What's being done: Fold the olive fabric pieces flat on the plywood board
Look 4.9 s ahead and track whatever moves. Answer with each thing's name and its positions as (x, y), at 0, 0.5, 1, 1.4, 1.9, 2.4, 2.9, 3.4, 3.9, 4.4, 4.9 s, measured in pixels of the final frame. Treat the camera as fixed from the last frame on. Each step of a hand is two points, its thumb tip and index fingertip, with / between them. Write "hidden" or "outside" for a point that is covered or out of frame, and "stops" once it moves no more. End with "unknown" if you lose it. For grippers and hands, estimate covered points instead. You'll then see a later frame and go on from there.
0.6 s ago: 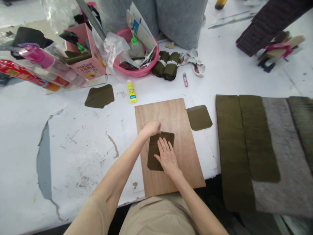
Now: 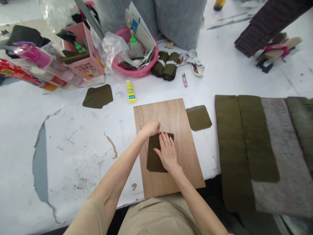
olive fabric piece: (157, 154) (157, 154) (157, 154) (157, 154) (159, 158) (160, 160) (160, 159) (160, 158) stops
left hand: (158, 133)/(157, 132) (158, 133)/(157, 132) (158, 133)/(157, 131) (158, 133)/(157, 132) (152, 151)/(152, 148) (153, 150)/(151, 151) (152, 147)/(149, 150) (152, 147)/(149, 149) (152, 146)/(153, 141) (153, 147)/(152, 145) (153, 145)/(151, 145)
right hand: (157, 154)/(160, 140) (158, 155)/(160, 141) (156, 156)/(158, 142) (172, 157)/(170, 149) (168, 150)/(168, 150) (169, 150)/(169, 152) (169, 148)/(170, 151) (169, 147)/(171, 150) (169, 147)/(169, 142) (169, 148)/(169, 146) (168, 147)/(171, 150)

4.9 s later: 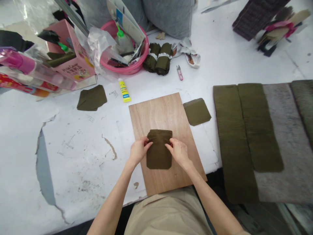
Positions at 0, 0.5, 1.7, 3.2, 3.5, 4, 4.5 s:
right hand: (167, 144)/(171, 147) (167, 144)/(171, 147) (168, 142)/(170, 139) (167, 142)/(170, 144) (168, 142)/(170, 140) (168, 142)/(169, 142) (169, 144)/(169, 139)

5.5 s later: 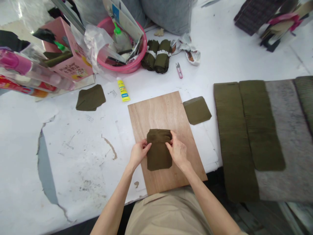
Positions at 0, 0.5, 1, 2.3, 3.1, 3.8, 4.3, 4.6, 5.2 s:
olive fabric piece: (159, 155) (160, 155) (160, 155) (159, 153) (159, 155) (159, 155) (162, 157) (160, 162) (181, 166)
left hand: (150, 144)/(148, 148) (151, 144)/(147, 148) (151, 144)/(147, 148) (150, 144)/(147, 140) (149, 143)/(149, 134) (151, 144)/(151, 142) (153, 148)/(151, 145) (151, 150)/(150, 147) unknown
right hand: (168, 143)/(171, 132) (168, 143)/(171, 132) (168, 143)/(171, 131) (165, 141)/(165, 134) (159, 138)/(159, 139) (166, 147)/(167, 145) (168, 146)/(169, 148) (167, 151)/(168, 152) (191, 163)/(191, 166)

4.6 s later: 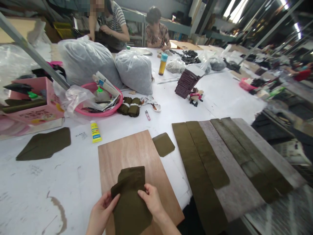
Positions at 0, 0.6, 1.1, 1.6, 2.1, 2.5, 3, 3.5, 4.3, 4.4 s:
olive fabric piece: (131, 209) (154, 206) (221, 200) (223, 188) (223, 187) (223, 187) (222, 187) (222, 187) (225, 189) (226, 188)
right hand: (139, 190)/(140, 192) (164, 198)/(164, 202) (228, 191)/(228, 197) (232, 178)/(228, 181) (231, 176)/(227, 180) (230, 176)/(227, 179) (229, 175)/(227, 179) (228, 176)/(227, 178) (232, 177)/(230, 173) (233, 178)/(230, 172)

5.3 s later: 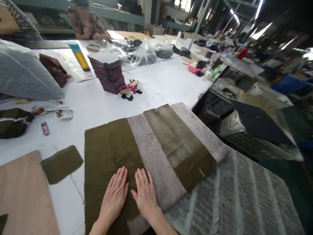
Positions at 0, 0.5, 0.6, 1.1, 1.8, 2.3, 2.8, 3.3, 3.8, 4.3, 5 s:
small stack of olive fabric pieces: (2, 223) (2, 223) (2, 223) outside outside outside outside outside outside outside outside
left hand: (126, 185)/(127, 170) (103, 194)/(105, 182) (72, 216)/(77, 206) outside outside outside outside unknown
right hand: (131, 191)/(135, 173) (124, 197)/(130, 176) (103, 213)/(109, 192) outside outside outside outside unknown

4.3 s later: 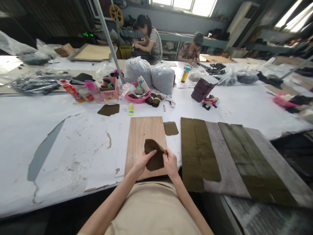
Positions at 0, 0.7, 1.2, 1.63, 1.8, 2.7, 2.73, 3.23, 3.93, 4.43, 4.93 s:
small stack of olive fabric pieces: (155, 155) (158, 159) (155, 158) (156, 158) (157, 159) (156, 157) (156, 157) (160, 161) (173, 169) (174, 169) (161, 166)
left hand: (157, 151)/(157, 149) (158, 154)/(157, 151) (157, 155)/(156, 152) (157, 154)/(156, 152) (156, 155)/(155, 151) (155, 155)/(153, 151) (155, 155)/(153, 151) (162, 158)/(160, 154) (177, 166)/(173, 162) (178, 165)/(173, 161) (162, 160)/(160, 156)
right hand: (164, 153)/(161, 152) (164, 153)/(161, 153) (164, 156)/(160, 154) (163, 156)/(160, 153) (162, 155)/(160, 155) (162, 157)/(159, 154) (162, 157)/(160, 154) (167, 160)/(164, 158) (182, 171)/(179, 166) (188, 170)/(186, 167) (170, 167)/(170, 160)

